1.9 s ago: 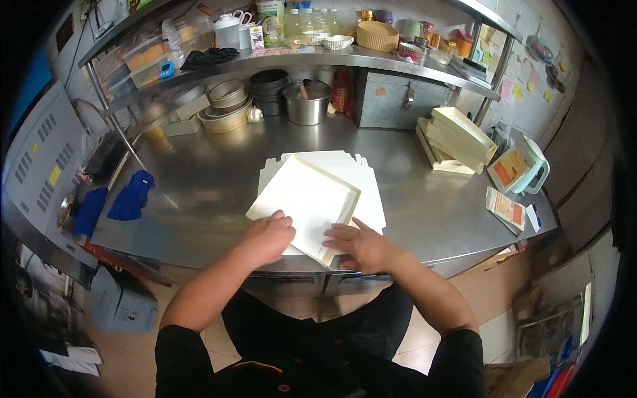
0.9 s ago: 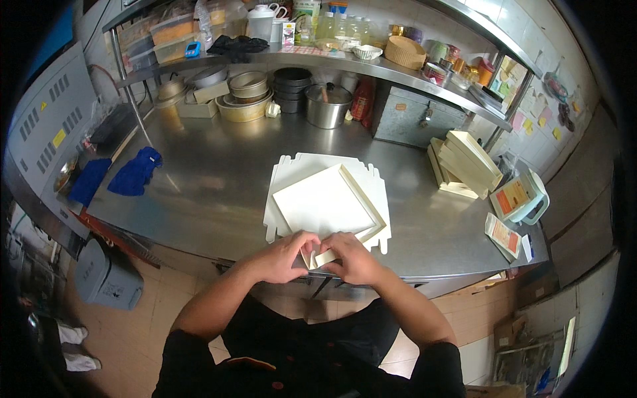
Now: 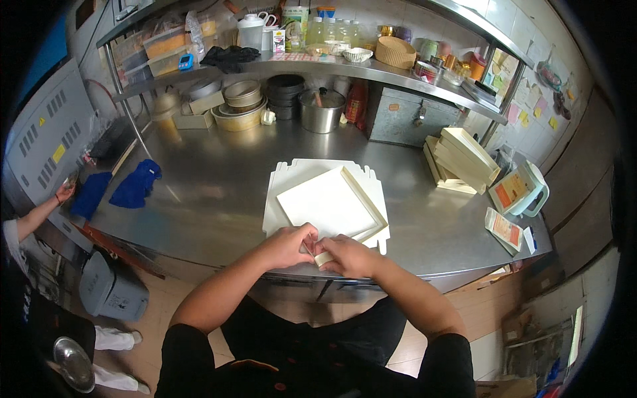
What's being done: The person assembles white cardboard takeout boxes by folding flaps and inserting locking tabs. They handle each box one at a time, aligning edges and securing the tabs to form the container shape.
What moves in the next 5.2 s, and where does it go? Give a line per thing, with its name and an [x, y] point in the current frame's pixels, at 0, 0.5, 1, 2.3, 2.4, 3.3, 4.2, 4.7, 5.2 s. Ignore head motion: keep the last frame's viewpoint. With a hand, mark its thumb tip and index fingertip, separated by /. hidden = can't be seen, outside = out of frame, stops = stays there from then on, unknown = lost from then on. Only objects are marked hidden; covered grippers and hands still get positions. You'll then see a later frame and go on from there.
white cardboard takeout box: [330, 211] [334, 210] [336, 208] [475, 149] stops
left hand: [312, 262]/[311, 239] [308, 264]/[307, 252] [306, 265]/[309, 258] [310, 264]/[318, 241] [302, 263]/[309, 243] [306, 241]/[310, 236] [326, 209]/[321, 191] [313, 238]/[321, 221] [262, 204]/[274, 199]
right hand: [325, 271]/[318, 253] [322, 271]/[322, 266] [322, 274]/[321, 266] [477, 185]/[481, 183] [418, 204]/[419, 198] [335, 244]/[334, 240] [318, 209]/[323, 194] [368, 203]/[363, 195] [380, 241]/[370, 226]

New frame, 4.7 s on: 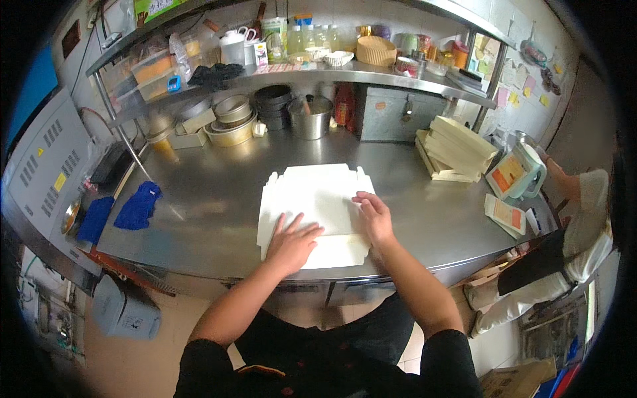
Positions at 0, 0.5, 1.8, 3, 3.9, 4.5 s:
white cardboard takeout box: [317, 209] [331, 206] [322, 210] stops
left hand: [316, 243]/[321, 226] [261, 214]/[272, 208] [318, 239]/[321, 225] [257, 218]/[270, 212] [303, 256]/[307, 248] [325, 208]/[318, 190]
right hand: [366, 204]/[361, 196] [381, 240]/[369, 226] [329, 239]/[329, 230] [379, 233]/[367, 222] [334, 250]/[331, 242] [317, 208]/[316, 198]

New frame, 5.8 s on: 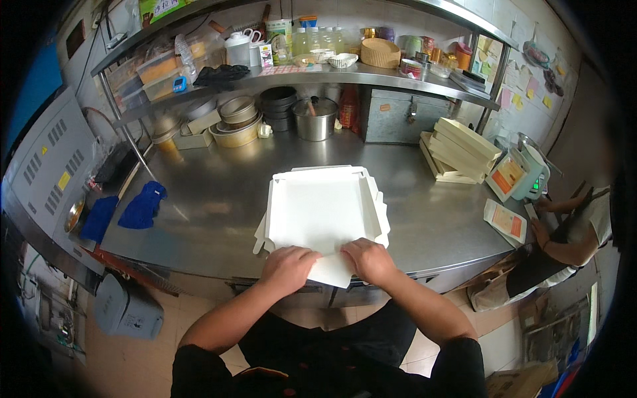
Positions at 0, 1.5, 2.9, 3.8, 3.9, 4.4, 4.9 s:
white cardboard takeout box: [323, 212] [319, 208] [318, 201] stops
left hand: [311, 261]/[318, 254] [310, 237]/[305, 210] [296, 260]/[303, 249] [295, 261]/[299, 251] [294, 261]/[296, 253] [299, 262]/[299, 246] [298, 263]/[295, 253]
right hand: [347, 254]/[343, 249] [325, 229]/[324, 223] [307, 258]/[305, 248] [306, 263]/[306, 232] [305, 264]/[307, 237] [303, 267]/[310, 251] [302, 267]/[311, 253]

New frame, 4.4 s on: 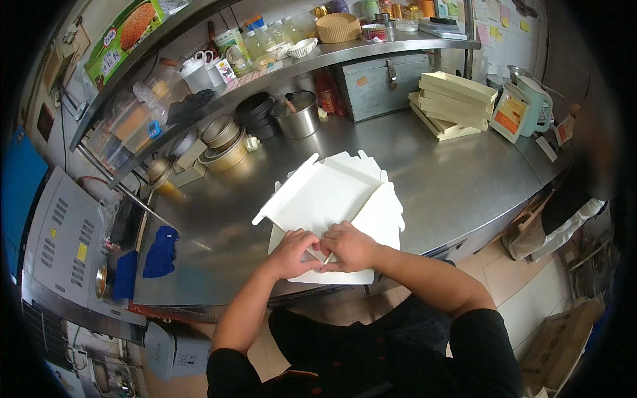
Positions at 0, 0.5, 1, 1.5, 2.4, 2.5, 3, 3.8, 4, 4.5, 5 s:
white cardboard takeout box: [317, 203] [318, 203] [319, 204] [328, 204] [332, 205] [333, 205] [327, 203] [323, 206] [323, 206] [334, 225] [323, 221]
left hand: [319, 266]/[315, 251] [319, 268]/[312, 259] [322, 267]/[318, 257] [325, 249]/[330, 245] [352, 260]/[336, 247] [352, 260]/[336, 248] [344, 257]/[340, 254] [320, 261]/[321, 256] [332, 269]/[331, 256] [316, 261]/[322, 259] [314, 276]/[307, 260]
right hand: [325, 271]/[327, 253] [323, 271]/[329, 255] [343, 246]/[342, 239] [364, 252]/[365, 247] [356, 251]/[348, 247] [352, 249]/[344, 245] [357, 243]/[355, 236] [339, 270]/[337, 255] [340, 269]/[335, 255] [342, 272]/[346, 264] [368, 258]/[366, 238]

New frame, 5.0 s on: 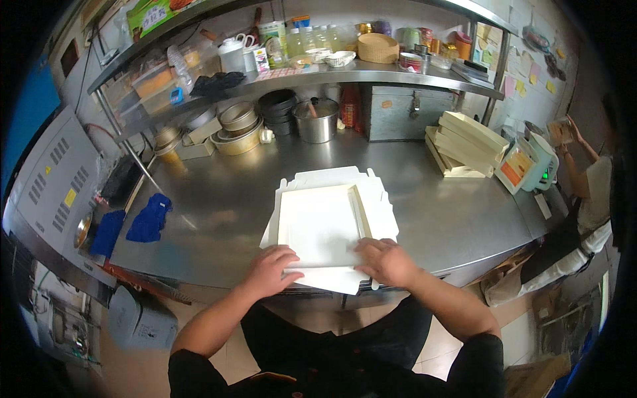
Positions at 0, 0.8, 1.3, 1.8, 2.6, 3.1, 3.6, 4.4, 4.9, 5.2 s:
white cardboard takeout box: [321, 226] [318, 220] [328, 217] [326, 219] [307, 225] [304, 228] [305, 228] [303, 230] [312, 231] [323, 231]
left hand: [301, 277]/[297, 260] [300, 258]/[296, 259] [293, 267]/[297, 258] [301, 272]/[303, 258] [304, 289]/[304, 271] [307, 285]/[309, 269] [305, 286]/[309, 270] [312, 284]/[307, 275] [316, 275]/[313, 270] [308, 271]/[314, 268]
right hand: [357, 271]/[358, 251] [359, 252]/[362, 244] [315, 265]/[313, 260] [314, 271]/[310, 267] [324, 282]/[323, 274] [318, 282]/[318, 270] [316, 280]/[320, 266] [320, 282]/[316, 273] [328, 273]/[328, 268] [355, 281]/[343, 265]

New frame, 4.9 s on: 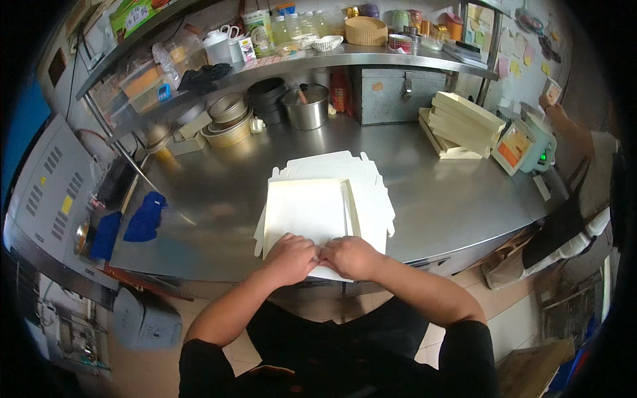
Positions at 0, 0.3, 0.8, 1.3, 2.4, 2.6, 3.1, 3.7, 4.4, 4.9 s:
white cardboard takeout box: [309, 218] [319, 218] [319, 222] [320, 219] [321, 210] [321, 210] [324, 212] [414, 216] [485, 185] [485, 185]
stack of flat white box blanks: [324, 215] [324, 215] [324, 215] [324, 215] [324, 215] [324, 215] [324, 215] [324, 215] [331, 210] [330, 199]
left hand: [315, 264]/[312, 258] [306, 260]/[312, 256] [323, 277]/[312, 271] [317, 272]/[323, 251] [316, 268]/[317, 256] [317, 269]/[319, 262] [320, 276]/[317, 269] [365, 284]/[375, 270] [294, 242]/[273, 223] [275, 207]/[275, 203]
right hand: [327, 261]/[327, 256] [355, 268]/[341, 252] [341, 278]/[334, 258] [337, 270]/[336, 255] [331, 272]/[334, 262] [331, 275]/[330, 267] [332, 272]/[331, 263] [462, 228]/[458, 222] [377, 231]/[392, 209] [386, 186]/[383, 188]

